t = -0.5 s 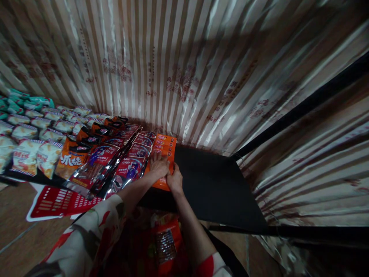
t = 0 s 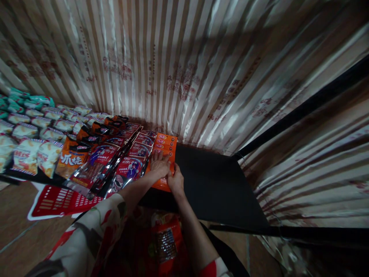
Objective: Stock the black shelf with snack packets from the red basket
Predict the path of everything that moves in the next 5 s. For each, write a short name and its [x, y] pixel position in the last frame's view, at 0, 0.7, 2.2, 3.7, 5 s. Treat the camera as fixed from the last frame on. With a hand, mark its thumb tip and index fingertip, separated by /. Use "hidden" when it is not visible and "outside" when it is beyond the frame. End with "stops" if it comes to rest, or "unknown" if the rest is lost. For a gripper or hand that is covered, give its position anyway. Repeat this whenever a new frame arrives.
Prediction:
left hand: [169, 162]/[169, 156] [169, 162]/[169, 155] [169, 163]/[169, 154] [168, 162]/[168, 156] [177, 178]/[176, 173]
right hand: [169, 170]/[174, 163] [170, 171]/[173, 164] [172, 163]/[171, 160] [172, 163]/[171, 159] [182, 177]/[178, 173]

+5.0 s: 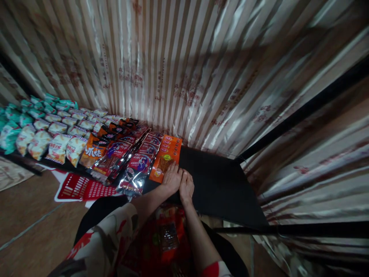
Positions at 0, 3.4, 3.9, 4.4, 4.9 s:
orange snack packet: [168, 237] [164, 243] [164, 237] [174, 238] [187, 238]
left hand: [181, 173]/[181, 170] [155, 246]/[157, 242] unknown
right hand: [186, 172]/[182, 170] [184, 247]/[181, 236] [182, 234]/[179, 229] unknown

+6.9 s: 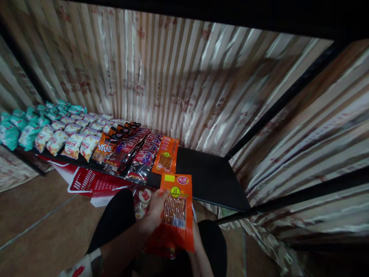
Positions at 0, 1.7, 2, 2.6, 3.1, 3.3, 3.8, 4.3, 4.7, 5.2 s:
orange snack packet: [175, 211] [167, 201] [168, 195] [168, 180] [167, 173] [166, 172] stops
left hand: [171, 191]/[169, 193] [168, 183]/[165, 183] [167, 181]/[166, 179] unknown

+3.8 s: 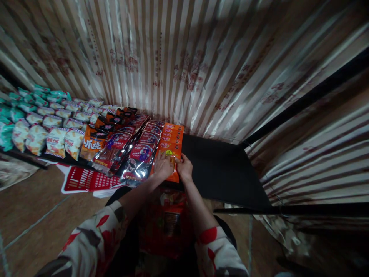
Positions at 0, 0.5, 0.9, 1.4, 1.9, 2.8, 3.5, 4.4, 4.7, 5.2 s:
right hand: [176, 158]/[181, 153] [176, 157]/[181, 153] [176, 156]/[180, 153] [176, 158]/[179, 153] [176, 159]/[178, 154] [177, 160]/[179, 154] [183, 170]/[182, 164] [169, 208]/[165, 205] [169, 220]/[164, 210] [170, 218]/[166, 207]

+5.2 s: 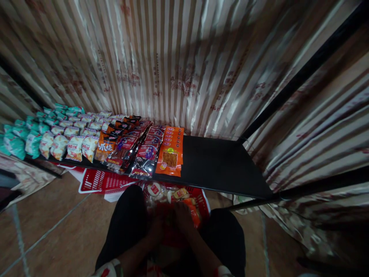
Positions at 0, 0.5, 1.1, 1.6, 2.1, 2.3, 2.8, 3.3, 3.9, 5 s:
orange snack packet: [178, 216] [175, 224] [174, 223] [177, 221] [177, 216] [182, 216] [185, 203] [181, 207] [193, 209] [184, 201]
left hand: [169, 225]/[174, 220] [160, 226]/[166, 225] [158, 221]/[164, 220] [159, 223]/[163, 223] [162, 219]/[164, 213] [166, 214]/[165, 207] [175, 200]/[174, 198] [172, 194]/[171, 196] [183, 198]/[186, 192] [183, 204]/[182, 194]
right hand: [178, 213]/[173, 204] [177, 213]/[176, 210] [179, 211]/[175, 208] [172, 221]/[173, 220] [178, 212]/[175, 215] [185, 215]/[179, 212] [197, 204]/[190, 195] [189, 203]/[185, 196] [200, 201]/[195, 194] [186, 204]/[183, 196]

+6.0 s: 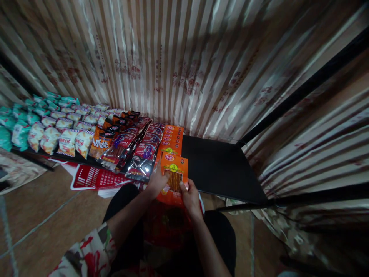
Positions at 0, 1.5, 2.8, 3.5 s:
orange snack packet: [173, 181] [169, 166] stops
left hand: [166, 174]/[164, 161] [173, 160]/[172, 152] [174, 160]/[172, 151] [174, 160]/[174, 152]
right hand: [182, 182]/[180, 179] [175, 166]/[178, 160] [176, 167]/[180, 160] [178, 168]/[180, 164]

